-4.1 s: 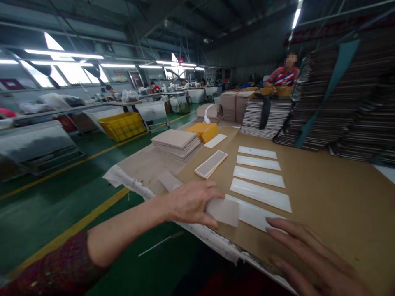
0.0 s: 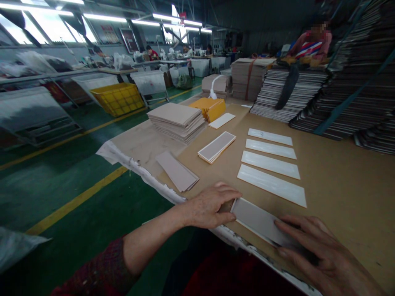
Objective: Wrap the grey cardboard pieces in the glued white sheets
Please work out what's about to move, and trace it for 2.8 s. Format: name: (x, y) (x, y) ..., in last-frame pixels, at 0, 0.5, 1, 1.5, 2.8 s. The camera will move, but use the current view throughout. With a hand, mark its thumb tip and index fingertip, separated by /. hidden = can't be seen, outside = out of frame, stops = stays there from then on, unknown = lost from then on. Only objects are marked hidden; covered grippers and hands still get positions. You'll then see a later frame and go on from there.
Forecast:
glued white sheet: (264, 227) (264, 226) (270, 228) (272, 229) (270, 226)
left hand: (238, 222)/(247, 200) (237, 219)/(247, 202) (236, 215)/(246, 204) (235, 213)/(246, 202) (234, 212)/(246, 210)
right hand: (282, 245)/(274, 226) (279, 244)/(272, 223) (293, 252)/(284, 227) (312, 262)/(299, 238) (308, 267)/(299, 243)

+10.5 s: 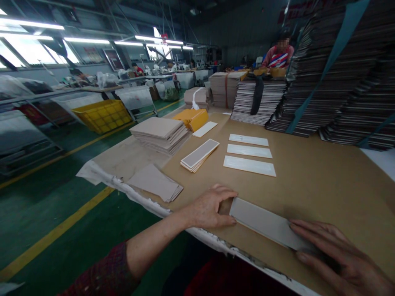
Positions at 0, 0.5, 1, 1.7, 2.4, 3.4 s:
left hand: (237, 227)/(242, 198) (236, 218)/(242, 199) (236, 219)/(242, 201) (235, 215)/(242, 202) (235, 214)/(241, 203) (241, 224)/(250, 219)
right hand: (298, 254)/(290, 226) (294, 250)/(286, 223) (295, 249)/(286, 224) (304, 249)/(292, 227) (305, 252)/(290, 227) (299, 263)/(293, 232)

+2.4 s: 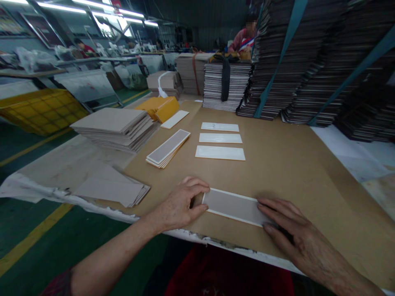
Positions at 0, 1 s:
left hand: (206, 206)/(212, 194) (212, 215)/(221, 208)
right hand: (268, 227)/(256, 207) (264, 237)/(259, 211)

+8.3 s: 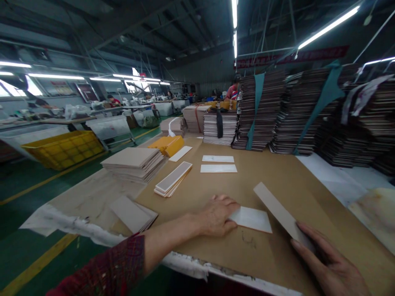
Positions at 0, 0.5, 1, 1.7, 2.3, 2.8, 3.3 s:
grey cardboard strip: (283, 215) (270, 229) (246, 234) (242, 234) (241, 232) stops
glued white sheet: (248, 218) (248, 235) (241, 240) (241, 236) (240, 233) stops
left hand: (237, 228)/(243, 211) (215, 245)/(218, 210) (220, 244)/(220, 213) (218, 237)/(221, 216) (218, 235)/(221, 219) stops
right hand: (296, 238)/(297, 227) (293, 256)/(287, 234) (269, 253)/(262, 232) (266, 251)/(258, 231) (265, 249)/(256, 229) (267, 246)/(257, 228) (269, 249)/(256, 229)

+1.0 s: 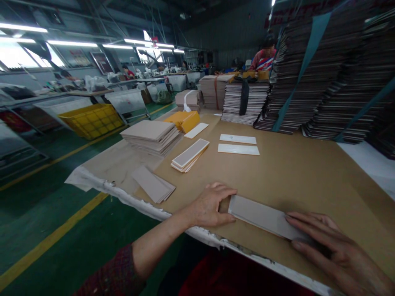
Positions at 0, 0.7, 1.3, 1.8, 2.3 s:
glued white sheet: (261, 224) (260, 219) (260, 217) stops
left hand: (237, 224)/(239, 194) (236, 216)/(240, 197) stops
right hand: (293, 242)/(285, 219) (288, 239)/(280, 218) stops

